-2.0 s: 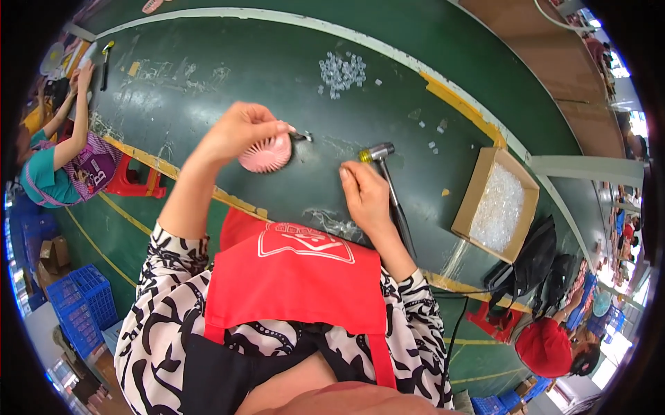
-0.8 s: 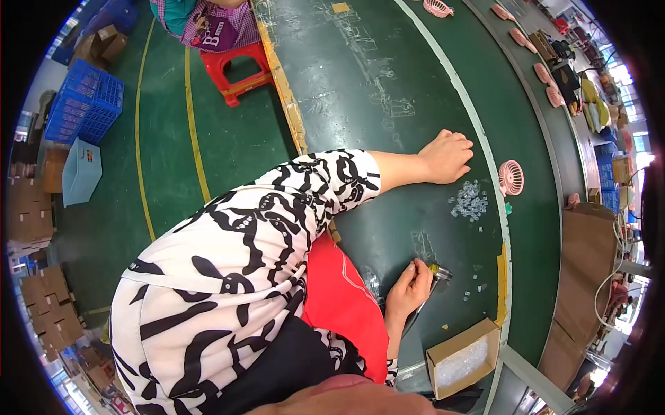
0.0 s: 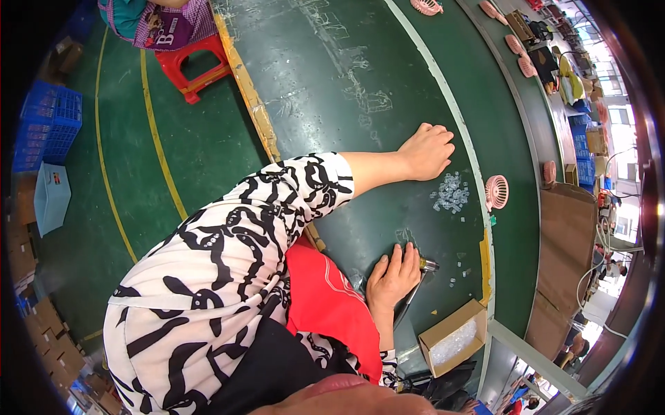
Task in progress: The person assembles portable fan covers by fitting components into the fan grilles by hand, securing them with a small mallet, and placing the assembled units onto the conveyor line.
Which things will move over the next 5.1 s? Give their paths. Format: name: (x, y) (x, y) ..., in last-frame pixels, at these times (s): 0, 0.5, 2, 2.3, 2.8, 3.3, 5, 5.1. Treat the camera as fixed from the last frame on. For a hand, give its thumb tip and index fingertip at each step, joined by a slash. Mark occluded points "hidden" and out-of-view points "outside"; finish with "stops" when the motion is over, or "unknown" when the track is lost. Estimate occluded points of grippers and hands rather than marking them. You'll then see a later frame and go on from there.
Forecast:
pink fan grille with wired circuit board: (426, 5) (426, 5) (459, 104) (436, 233) (421, 258) (424, 252) (403, 306) (404, 306)
left hand: (445, 164)/(446, 152) (444, 113)/(448, 90) (428, 118)/(422, 105) (381, 217)/(392, 203) (370, 239)/(389, 232) (378, 238)/(399, 228) (395, 241)/(390, 247) (395, 243)/(390, 248)
right hand: (387, 258)/(399, 247) (384, 261)/(397, 249) (376, 256)/(390, 245) (397, 259)/(402, 248) (397, 255)/(400, 251) (381, 242)/(379, 238) (400, 267)/(403, 264) (400, 267)/(402, 264)

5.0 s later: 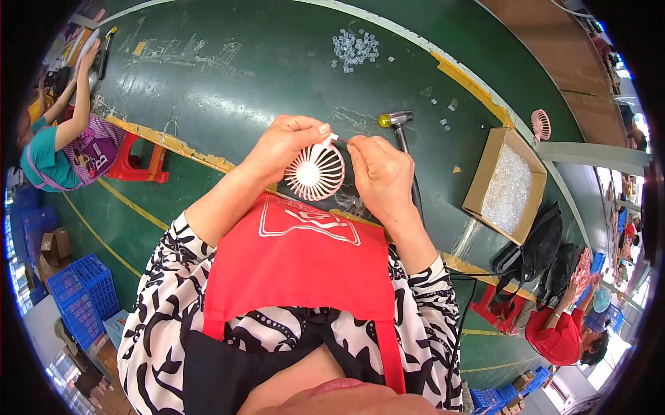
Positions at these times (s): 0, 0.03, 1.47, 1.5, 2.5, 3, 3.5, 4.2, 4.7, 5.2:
pink fan grille with wired circuit board: (315, 171) (317, 171) (307, 138) (308, 137) (330, 156) (332, 153) (337, 163) (320, 189) (323, 192) (320, 174)
small mallet with yellow tip and black handle: (405, 151) (405, 151) (362, 157) (369, 152) (397, 155) stops
left hand: (327, 129)/(333, 139) (329, 131)/(335, 140) (335, 161)/(315, 105) (334, 161)/(316, 106) (333, 113)/(329, 95) (334, 72)/(335, 67) (322, 116)/(326, 113) (320, 149)/(326, 144) (327, 150)/(334, 152) (328, 145)/(333, 152)
right hand: (354, 148)/(353, 143) (354, 148)/(354, 143) (367, 165)/(371, 146) (371, 165)/(377, 146) (358, 145)/(353, 145) (355, 144)/(354, 140) (355, 143)/(352, 140) (341, 154)/(336, 152) (340, 157)/(336, 154) (349, 153)/(348, 151)

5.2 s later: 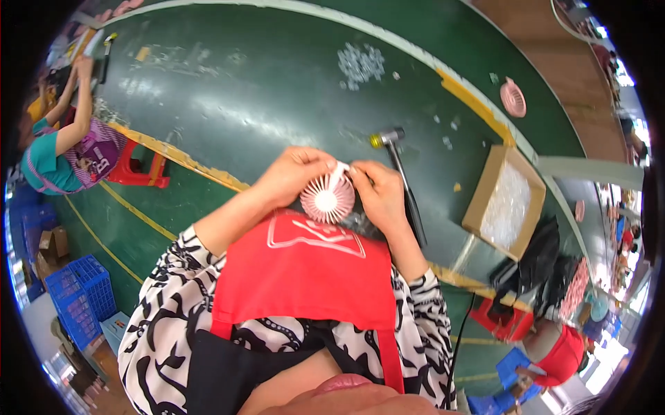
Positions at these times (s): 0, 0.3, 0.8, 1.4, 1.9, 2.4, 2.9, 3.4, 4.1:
pink fan grille with wired circuit board: (327, 196) (308, 145) (411, 16) (578, 151) stops
left hand: (334, 162)/(338, 168) (322, 110)/(323, 119) (393, 40)/(398, 25) (318, 73)/(310, 52) (326, 75)/(314, 51) stops
right hand: (354, 171)/(353, 168) (355, 166)/(357, 159) (347, 168)/(347, 161) stops

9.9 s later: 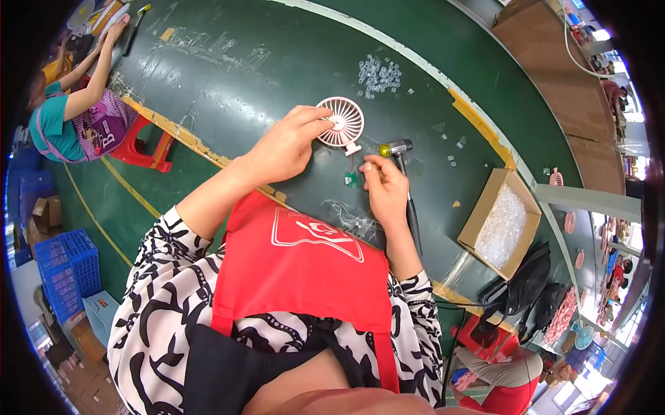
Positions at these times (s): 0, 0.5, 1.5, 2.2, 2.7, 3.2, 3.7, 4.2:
pink fan grille with wired circuit board: (339, 121) (343, 122) (338, 190) (345, 162) (339, 163) (350, 177) (342, 183) (348, 191)
small mallet with yellow tip and black handle: (405, 182) (405, 182) (405, 182) (408, 177) (430, 197) (411, 180) stops
left hand: (316, 139)/(333, 123) (343, 156)/(353, 135) (353, 151)/(355, 162) (354, 179)/(350, 128) (346, 187)/(338, 126) (349, 193)/(357, 144) (355, 97)/(353, 90) (345, 149)/(352, 146)
right hand: (366, 165)/(364, 158) (352, 166)/(354, 163) (368, 176)/(369, 173) (402, 184)/(411, 180) (402, 189)/(413, 175) (381, 175)/(387, 163) (371, 176)/(371, 168) (371, 166)/(366, 165)

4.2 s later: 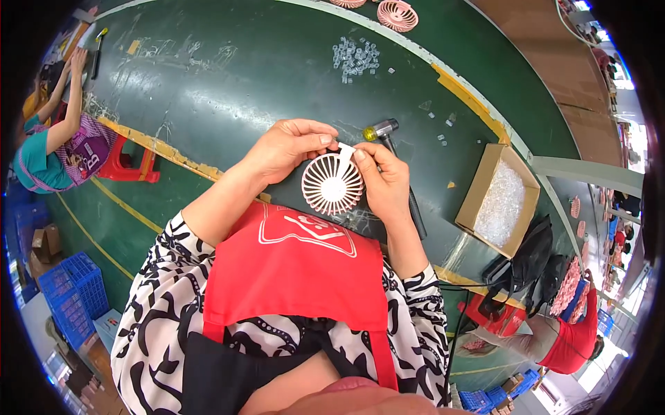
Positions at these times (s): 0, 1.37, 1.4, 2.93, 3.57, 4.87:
pink fan grille with wired circuit board: (332, 184) outside outside (425, 17) stops
pink fan grille with wired circuit board: hidden outside outside outside (327, 125) (338, 119)
left hand: (326, 138)/(334, 134) outside outside (230, 19)/(221, 7) (299, 152)/(312, 129) (340, 148)/(349, 126)
right hand: (356, 153)/(351, 152) (347, 151)/(347, 144) (346, 151)/(346, 144) (353, 149)/(351, 143) (368, 136)/(364, 128) (347, 157)/(344, 155)

